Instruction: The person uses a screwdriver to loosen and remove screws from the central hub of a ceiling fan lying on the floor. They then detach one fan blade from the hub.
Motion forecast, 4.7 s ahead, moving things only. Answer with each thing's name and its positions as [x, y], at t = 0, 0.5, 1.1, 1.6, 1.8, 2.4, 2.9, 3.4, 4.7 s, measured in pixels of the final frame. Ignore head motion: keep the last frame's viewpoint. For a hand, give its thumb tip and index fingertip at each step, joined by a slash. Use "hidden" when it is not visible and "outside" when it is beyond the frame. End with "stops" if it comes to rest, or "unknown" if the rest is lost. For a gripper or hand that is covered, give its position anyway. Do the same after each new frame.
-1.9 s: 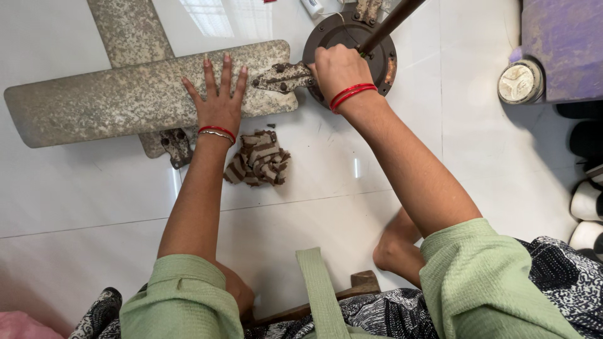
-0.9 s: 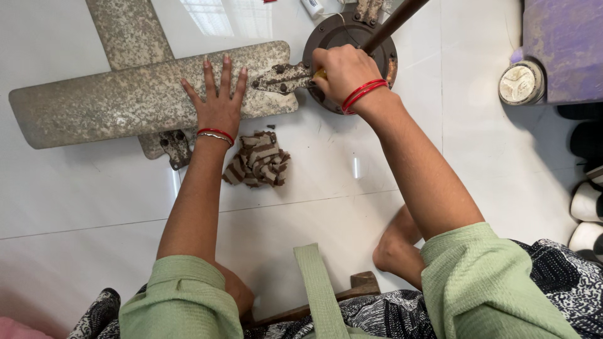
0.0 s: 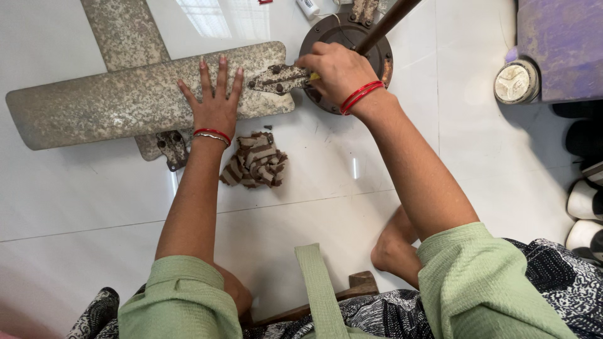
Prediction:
yellow-handled screwdriver: [315, 75] [316, 76] [317, 76] [317, 76] [318, 75] [319, 74] [314, 75] [314, 76] [330, 63]
left hand: [215, 105]/[241, 69] [215, 107]/[242, 70] [213, 107]/[241, 69] [215, 108]/[241, 70] [215, 108]/[240, 71] [217, 108]/[242, 71] [218, 107]/[242, 71] [216, 109]/[240, 71] [208, 113]/[193, 148]
right hand: [309, 78]/[306, 61] [320, 80]/[310, 73] [317, 74]/[310, 59] [327, 73]/[315, 73] [314, 66]/[326, 54] [320, 65]/[335, 57] [314, 74]/[303, 55] [324, 71]/[299, 62] [333, 51]/[324, 46]

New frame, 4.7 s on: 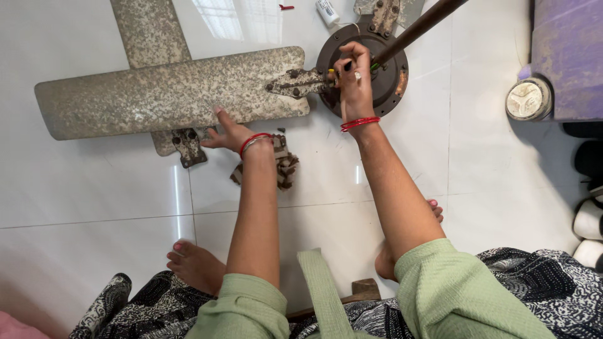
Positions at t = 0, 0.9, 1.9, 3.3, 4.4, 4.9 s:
yellow-handled screwdriver: [345, 68] [328, 69] [324, 69] [241, 59] [306, 54] [313, 47]
left hand: [220, 108]/[201, 142] [325, 91]/[323, 45] [324, 80]/[320, 64] [256, 55]/[250, 49] [321, 54]/[319, 47] [327, 49]/[321, 45]
right hand: [350, 56]/[340, 50] [325, 67]/[329, 38] [331, 76]/[318, 58] [301, 107]/[292, 105] [326, 103]/[383, 64] [326, 103]/[383, 64]

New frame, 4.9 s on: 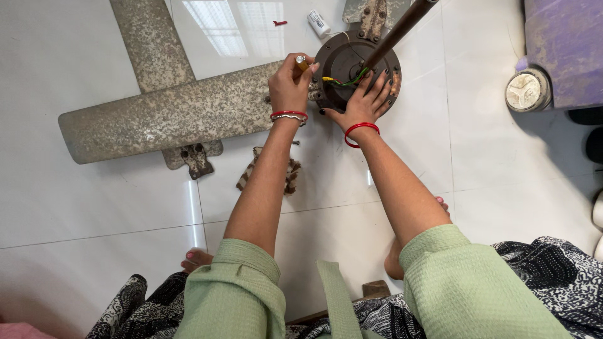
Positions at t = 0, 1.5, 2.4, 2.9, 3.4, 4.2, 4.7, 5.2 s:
yellow-handled screwdriver: [301, 64] [305, 63] [311, 55] hidden hidden hidden hidden hidden
left hand: [315, 65]/[309, 61] [325, 70]/[315, 45] [326, 70]/[320, 48] [323, 63]/[318, 54] [341, 72]/[329, 69] [311, 65]/[296, 64] [301, 88]/[297, 91] [305, 96]/[299, 90]

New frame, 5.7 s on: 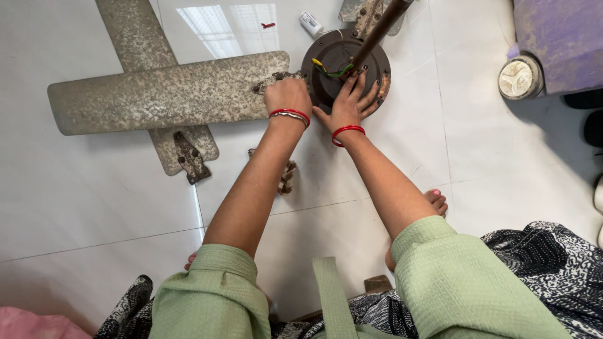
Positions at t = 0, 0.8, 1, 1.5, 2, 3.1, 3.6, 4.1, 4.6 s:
yellow-handled screwdriver: hidden hidden hidden hidden hidden [291, 107] [299, 82] [308, 81] [300, 78]
speckled grey fan blade: [173, 94] [183, 135] [184, 137] [184, 137] [191, 143] [185, 157] [185, 157] [179, 158] [179, 160]
left hand: [299, 93]/[296, 94] [292, 98]/[289, 100] [290, 96]/[287, 100] [295, 104]/[295, 106] [297, 88]/[291, 87] [282, 122]/[263, 80] [289, 150]/[245, 72] [272, 150]/[248, 83] [271, 152]/[250, 83]
right hand: [312, 112]/[361, 71] [320, 118]/[357, 67] [320, 118]/[357, 68] [320, 119]/[356, 68] [322, 120]/[358, 71] [307, 102]/[304, 93] [306, 93]/[304, 72] [321, 78]/[314, 73] [305, 82]/[303, 79]

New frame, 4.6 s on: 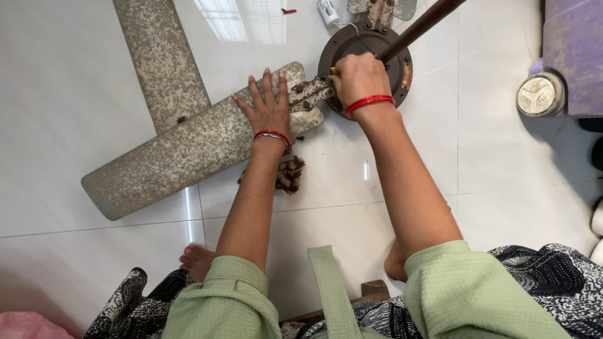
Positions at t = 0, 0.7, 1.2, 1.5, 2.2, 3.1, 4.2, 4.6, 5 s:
yellow-handled screwdriver: [334, 73] hidden hidden hidden [341, 91] hidden hidden [340, 86] [339, 85]
speckled grey fan blade: [199, 142] [197, 137] [191, 126] stops
left hand: [289, 143]/[278, 73] [283, 142]/[284, 76] [275, 137]/[289, 78] [270, 131]/[288, 78] stops
right hand: [338, 77]/[336, 74] [340, 75]/[342, 74] [347, 79]/[346, 83] [348, 81]/[339, 82] [353, 87]/[358, 91] [345, 91]/[342, 92] [344, 81]/[338, 83] [350, 80]/[349, 82] [349, 81]/[346, 79]

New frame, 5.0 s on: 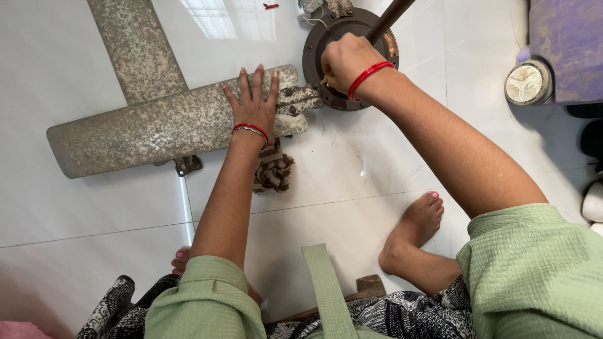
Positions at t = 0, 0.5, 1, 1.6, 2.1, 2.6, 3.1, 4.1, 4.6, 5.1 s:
right hand: [335, 75]/[332, 73] [329, 74]/[333, 70] [329, 78]/[326, 79] [324, 86]/[335, 87] [323, 84]/[313, 78] [312, 70]/[319, 46] [324, 66]/[308, 44] [321, 72]/[331, 73] [322, 70]/[338, 74] [323, 80]/[323, 74]

